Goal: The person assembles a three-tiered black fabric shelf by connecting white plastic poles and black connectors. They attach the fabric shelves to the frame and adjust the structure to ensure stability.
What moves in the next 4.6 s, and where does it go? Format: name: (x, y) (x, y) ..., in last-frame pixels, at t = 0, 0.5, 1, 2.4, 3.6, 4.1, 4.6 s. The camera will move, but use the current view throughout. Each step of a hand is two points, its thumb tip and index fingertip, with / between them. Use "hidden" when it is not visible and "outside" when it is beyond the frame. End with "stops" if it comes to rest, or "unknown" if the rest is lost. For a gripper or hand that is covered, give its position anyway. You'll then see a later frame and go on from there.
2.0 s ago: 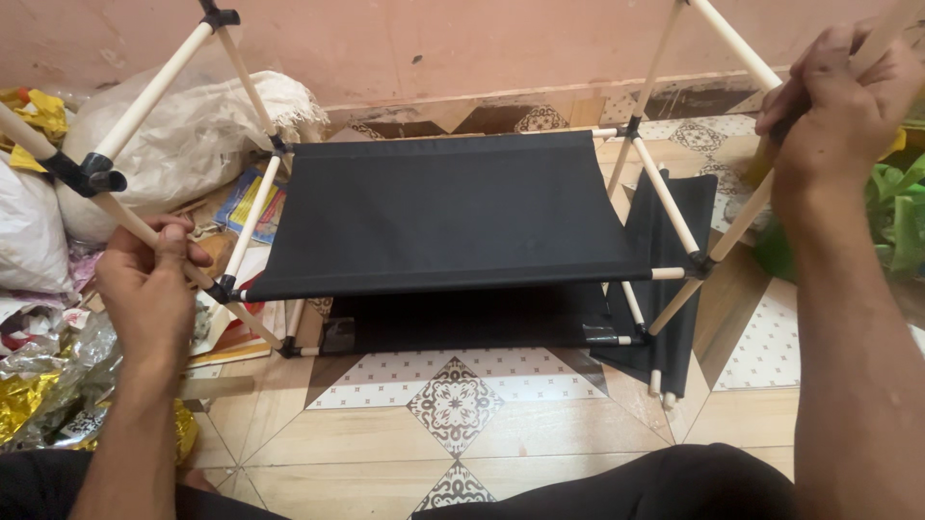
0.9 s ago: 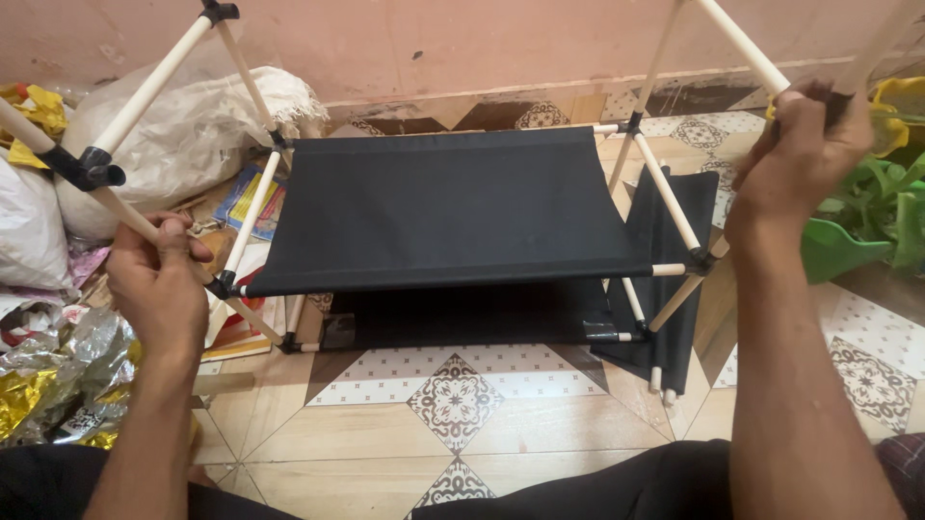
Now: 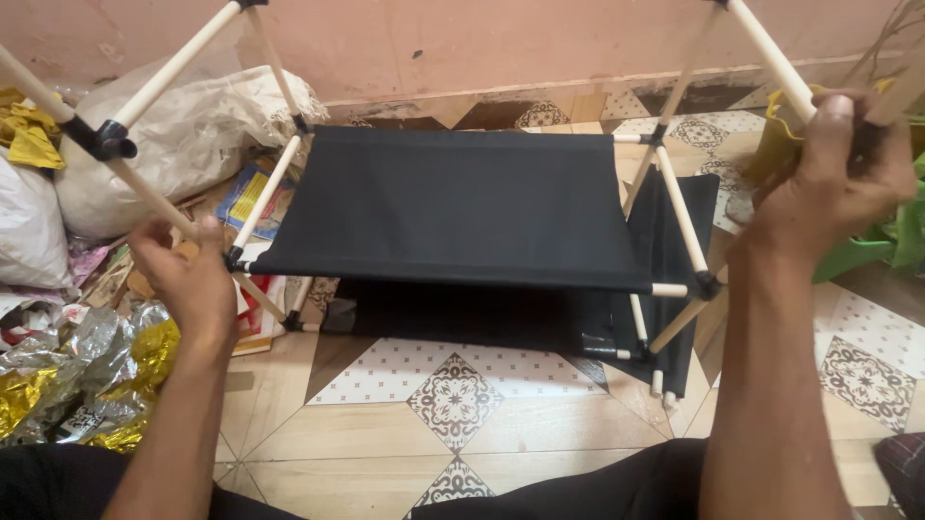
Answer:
white pole rack with black fabric shelves: (455, 205) (508, 200) (455, 197) (439, 206) (440, 205) (440, 205) (467, 199)
left hand: (212, 218)/(166, 218) (308, 246)/(301, 238) (240, 305)/(346, 247) (170, 251)/(213, 272) (182, 244)/(214, 270) (183, 251)/(216, 272) (163, 197)/(179, 178)
right hand: (836, 107)/(823, 110) (875, 198)/(854, 178) (294, 351)/(377, 229) (617, 213)/(599, 212) (623, 209)/(613, 227) (609, 223)/(617, 266) (592, 260)/(586, 318)

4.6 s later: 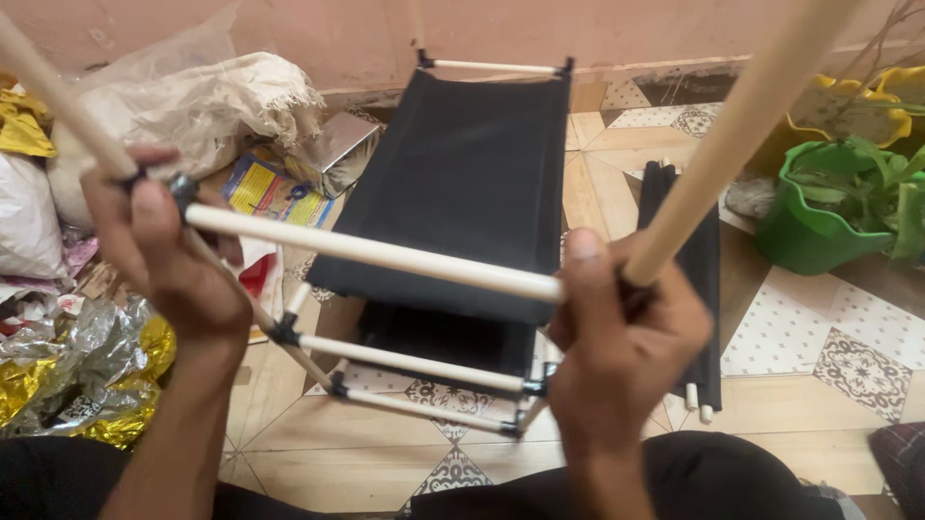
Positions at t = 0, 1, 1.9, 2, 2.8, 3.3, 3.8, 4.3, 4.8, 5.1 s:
white pole rack with black fabric shelves: (465, 188) (465, 178) (489, 180) (479, 180) (448, 168) stops
black fabric panel with two white rods: (694, 274) (694, 274) (694, 274) (694, 274) (694, 274) (689, 283) (672, 291) (731, 243) (546, 126) (272, 179)
left hand: (159, 178)/(175, 160) (406, 291)/(400, 266) (275, 241)/(273, 212) (244, 229)/(242, 201) (158, 219)/(150, 202) (171, 236)/(173, 230) (173, 232)/(172, 226) (149, 243)/(144, 247) (325, 321)/(328, 305) (380, 335)/(372, 295)
right hand: (588, 243)/(582, 301) (481, 259)/(471, 259) (426, 279)/(425, 294) (414, 291)/(402, 301) (652, 317)/(682, 316) (670, 340)/(691, 337) (649, 326)/(650, 333) (623, 331)/(627, 316) (524, 345)/(533, 294) (402, 370)/(408, 344)

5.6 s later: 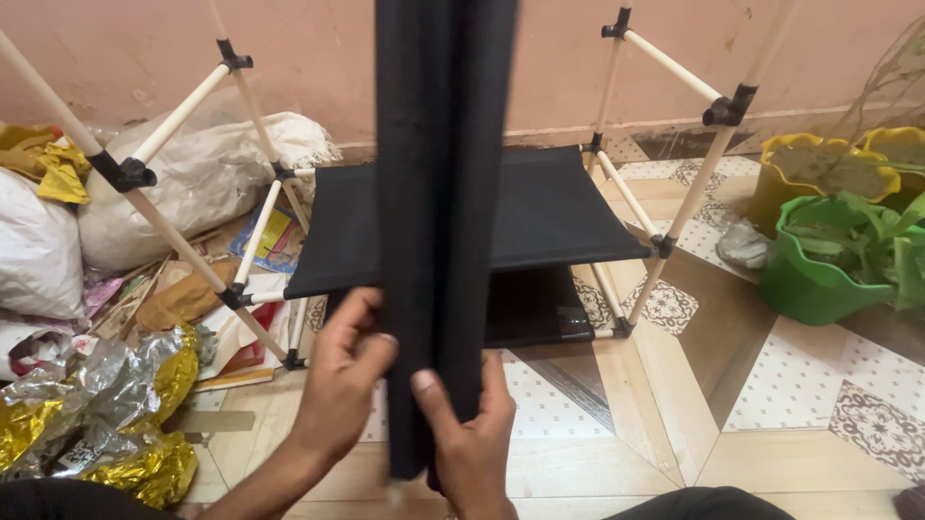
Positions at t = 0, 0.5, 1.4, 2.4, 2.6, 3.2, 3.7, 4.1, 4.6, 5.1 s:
black fabric panel with two white rods: (441, 217) (409, 302) (416, 303) (464, 274) (453, 275) (451, 275) (451, 258) (439, 232) (435, 229) (433, 252)
left hand: (393, 331)/(403, 306) (334, 293)/(345, 295) (302, 282)/(309, 275) (240, 267)/(291, 260) (253, 253)/(294, 252) (270, 244)/(278, 243) (400, 372)/(390, 300) (348, 311)/(346, 271) (329, 301)/(325, 261) (366, 342)/(374, 309)
right hand: (429, 370)/(437, 364) (472, 352)/(468, 355) (508, 331)/(480, 327) (504, 326)/(497, 321) (491, 327)/(482, 323) (497, 320)/(488, 331) (470, 310)/(447, 329) (580, 264)/(557, 271) (731, 211)/(748, 204) (540, 368)/(552, 367)

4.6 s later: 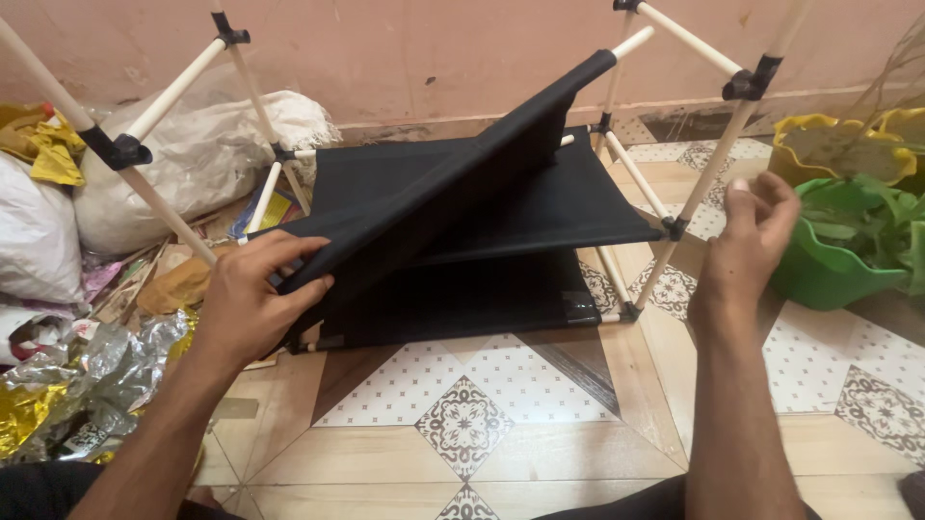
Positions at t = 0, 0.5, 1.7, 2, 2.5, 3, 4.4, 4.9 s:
white pole rack with black fabric shelves: (484, 209) (484, 209) (483, 249) (506, 265) (502, 277) (494, 258) (488, 263) (486, 265)
black fabric panel with two white rods: (434, 209) (431, 234) (461, 242) (478, 222) (475, 231) (493, 286) (430, 275) (429, 280)
left hand: (326, 284)/(321, 243) (365, 325)/(372, 292) (341, 289)/(335, 259) (342, 283)/(333, 254) (339, 279)/(331, 247) (340, 298)/(337, 271) (52, 235)/(90, 207) (83, 228)/(99, 202)
right hand: (736, 191)/(754, 183) (539, 351)/(551, 349) (637, 310)/(614, 308) (656, 345)/(642, 350) (676, 357)/(672, 374) (767, 296)/(703, 274) (731, 282)/(709, 284) (729, 280)/(701, 284)

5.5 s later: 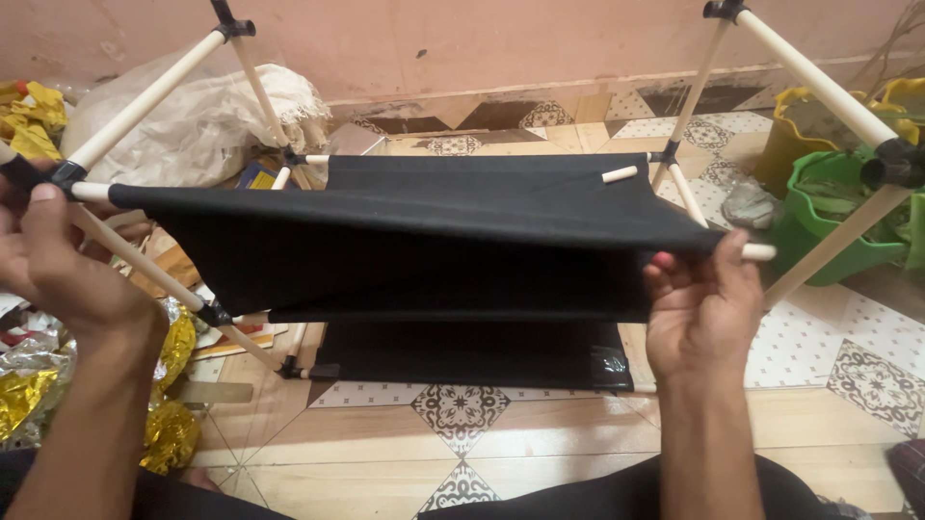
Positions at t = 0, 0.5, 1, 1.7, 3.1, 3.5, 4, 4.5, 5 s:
black fabric panel with two white rods: (426, 250) (440, 226) (447, 213) stops
left hand: (52, 205)/(63, 179) (65, 207)/(65, 181) (63, 204)/(52, 177) (66, 209)/(54, 184) (69, 206)/(64, 182) (68, 202)/(65, 175) (62, 201)/(61, 175) (69, 204)/(71, 174) (68, 202)/(84, 185)
right hand: (744, 231)/(718, 231) (824, 184)/(796, 176) (855, 174)/(818, 189) (859, 165)/(839, 161) (904, 195)/(877, 198) outside/(895, 222) (887, 179)/(871, 175) (893, 189)/(855, 184) (883, 196)/(859, 200)

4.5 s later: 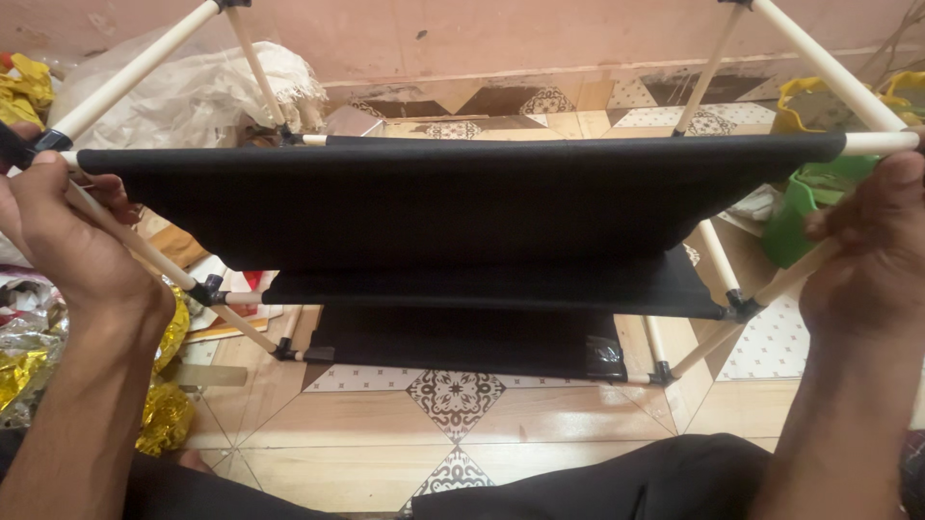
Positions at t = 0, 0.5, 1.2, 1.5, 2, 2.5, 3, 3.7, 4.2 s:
white pole rack with black fabric shelves: (480, 225) (480, 225) (478, 228) (479, 229) (451, 229) (479, 220) (480, 219) (428, 226) (472, 228)
black fabric panel with two white rods: (448, 202) (449, 202) (442, 202) (443, 202) (420, 208) (436, 205) (436, 205) (414, 212) (434, 217)
left hand: (55, 183)/(57, 152) (54, 181)/(71, 163) (61, 178)/(66, 162) (68, 172)/(65, 167) (780, 150)/(796, 86) (895, 123)/(881, 107) (895, 144)/(894, 137) (659, 215)/(654, 148) (9, 160)/(39, 144)
right hand: (899, 181)/(859, 176) (889, 188)/(863, 193) (881, 178)/(876, 192) (885, 178)/(873, 192) (882, 184)/(877, 163) (891, 179)/(876, 157) (917, 166)/(876, 119) (904, 176)/(866, 181) (876, 178)/(823, 179)

